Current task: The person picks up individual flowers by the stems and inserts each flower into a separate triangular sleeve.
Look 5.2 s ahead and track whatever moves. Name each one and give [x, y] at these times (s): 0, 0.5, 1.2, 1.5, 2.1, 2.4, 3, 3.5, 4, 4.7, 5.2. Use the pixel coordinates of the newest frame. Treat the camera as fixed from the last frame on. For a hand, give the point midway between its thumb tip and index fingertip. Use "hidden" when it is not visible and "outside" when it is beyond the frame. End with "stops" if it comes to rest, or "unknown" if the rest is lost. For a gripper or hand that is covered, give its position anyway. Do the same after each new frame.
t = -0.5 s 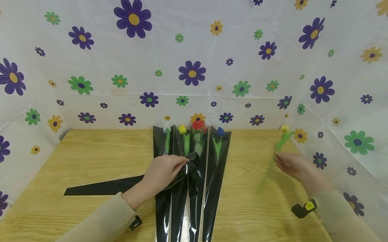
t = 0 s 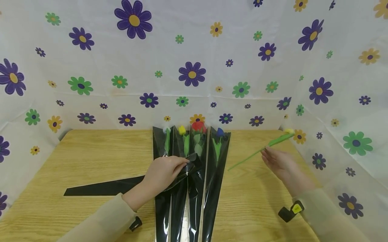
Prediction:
cream tulip with green stem: [267, 147] [255, 146] [229, 151] [219, 154] [202, 165] [202, 166] [208, 162] [211, 162] [203, 167] [198, 169] [196, 168]
black triangular flower sleeve: [133, 184] [135, 184] [139, 183] [140, 183] [145, 172] [146, 170] [140, 174] [141, 176] [141, 182] [145, 180] [147, 173]
left hand: [181, 162] [184, 163] [187, 161] [188, 161] [190, 161] [188, 159] [183, 152] [186, 157] [188, 160] [193, 159] [191, 154]
right hand: [254, 146] [243, 145] [218, 151] [209, 154] [195, 164] [197, 168] [218, 151] [230, 150] [219, 152] [203, 159] [209, 153]

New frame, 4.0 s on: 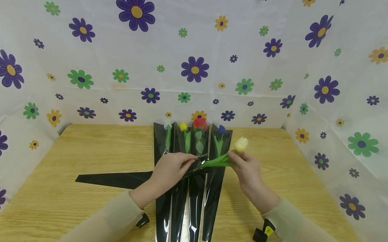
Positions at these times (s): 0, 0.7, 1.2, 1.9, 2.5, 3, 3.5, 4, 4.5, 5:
cream tulip with green stem: [204, 165] [199, 167] [197, 166] [200, 163] [201, 166] [200, 167] [197, 166] [195, 166] [189, 166] [194, 166]
black triangular flower sleeve: [142, 179] [145, 177] [148, 170] [151, 165] [150, 173] [150, 173] [157, 168] [172, 178] [173, 170] [179, 171]
left hand: [190, 158] [195, 157] [193, 152] [195, 153] [200, 157] [200, 155] [205, 151] [208, 148] [189, 139] [176, 161]
right hand: [221, 150] [205, 157] [211, 151] [213, 161] [200, 163] [208, 157] [204, 160] [201, 159] [203, 159] [211, 157]

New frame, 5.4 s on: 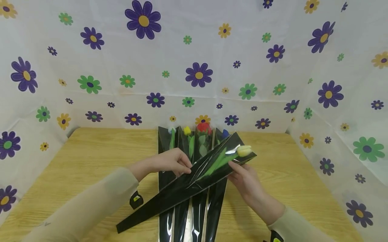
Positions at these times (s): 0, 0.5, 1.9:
cream tulip with green stem: [207, 173] [218, 169] [243, 168]
black triangular flower sleeve: [192, 182] [202, 181] [240, 185]
left hand: [185, 167] [199, 162] [225, 169]
right hand: [219, 159] [219, 167] [240, 159]

